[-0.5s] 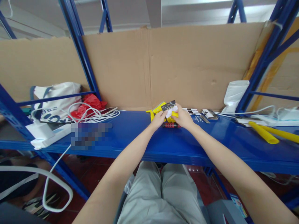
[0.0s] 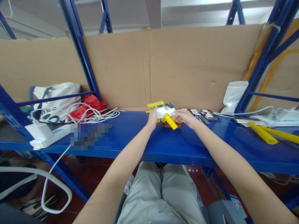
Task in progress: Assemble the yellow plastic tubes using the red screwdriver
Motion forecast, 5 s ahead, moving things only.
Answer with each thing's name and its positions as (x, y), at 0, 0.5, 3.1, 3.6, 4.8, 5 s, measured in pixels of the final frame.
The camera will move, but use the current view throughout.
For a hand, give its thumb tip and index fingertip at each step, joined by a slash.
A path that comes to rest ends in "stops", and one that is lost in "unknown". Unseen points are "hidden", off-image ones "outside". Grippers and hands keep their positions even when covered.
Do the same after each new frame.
yellow plastic scraper with tube handle: (170, 120) (167, 115) (157, 121) (155, 124) stops
red and black screwdriver: (172, 125) (172, 125) (172, 125) (171, 125) (186, 107) (186, 107)
black and white packaging card: (165, 110) (162, 110) (206, 112) (209, 113) hidden hidden
left hand: (156, 102)/(162, 105) (148, 104)/(158, 103) (160, 115)/(160, 111) (162, 116)/(162, 115) (162, 118)/(164, 117) (163, 118)/(164, 117)
right hand: (173, 112)/(173, 114) (171, 111)/(172, 114) (207, 114)/(206, 112) (177, 124)/(181, 125) (192, 97)/(196, 103) (193, 96)/(197, 103)

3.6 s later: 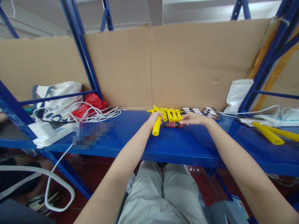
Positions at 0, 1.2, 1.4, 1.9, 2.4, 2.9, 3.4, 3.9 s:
red and black screwdriver: (173, 124) (189, 106) stops
right hand: (179, 124)/(183, 125) (195, 95)/(199, 102) (195, 95)/(200, 102) (195, 95)/(200, 102) (194, 97)/(198, 102) (194, 96)/(196, 102) (193, 96)/(196, 102) (192, 97)/(195, 103)

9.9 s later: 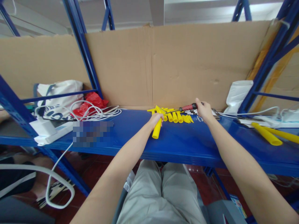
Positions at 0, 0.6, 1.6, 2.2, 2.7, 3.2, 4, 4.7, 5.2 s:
red and black screwdriver: (189, 108) (190, 107) (190, 109) (190, 109) (190, 109) (190, 109) (181, 118) (173, 124) (173, 124)
left hand: (163, 119)/(163, 117) (163, 118)/(163, 117) (163, 118)/(163, 116) (166, 118)/(166, 116) (165, 119)/(165, 117) (165, 119)/(165, 117) (165, 119)/(165, 117) (168, 120)/(168, 119) (169, 119)/(169, 119)
right hand: (194, 98)/(197, 104) (195, 100)/(197, 103) (195, 100)/(198, 104) (196, 102)/(198, 104) (196, 101)/(199, 104) (197, 102)/(199, 104) (182, 112)/(187, 116) (171, 118)/(169, 117) (169, 119)/(167, 119)

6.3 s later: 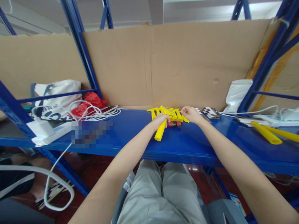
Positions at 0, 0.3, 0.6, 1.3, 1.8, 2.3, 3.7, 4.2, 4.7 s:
red and black screwdriver: (173, 124) (173, 124) (173, 124) (173, 124) (173, 124) (173, 124) (173, 124) (173, 121) (193, 104)
left hand: (169, 120)/(169, 119) (169, 120)/(168, 120) (169, 120)/(169, 120) (174, 120)/(175, 119) (173, 120)/(176, 119) (168, 118)/(169, 117) (168, 118)/(165, 112) (167, 114)/(160, 109) (164, 114)/(157, 109)
right hand: (181, 112)/(180, 113) (204, 116)/(202, 117) (204, 118)/(202, 119) (180, 107)/(175, 114) (178, 111)/(175, 113) unknown

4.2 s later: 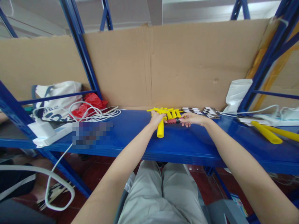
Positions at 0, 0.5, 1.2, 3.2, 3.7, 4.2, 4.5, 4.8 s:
red and black screwdriver: (173, 121) (193, 104) (192, 103) (187, 103) stops
left hand: (167, 114)/(160, 109) (164, 114)/(157, 110) (172, 120)/(168, 114) (164, 117)/(160, 110) stops
right hand: (177, 121)/(181, 121) (199, 94)/(204, 100) (201, 92)/(205, 101) (196, 94)/(196, 98) (193, 95)/(196, 100) stops

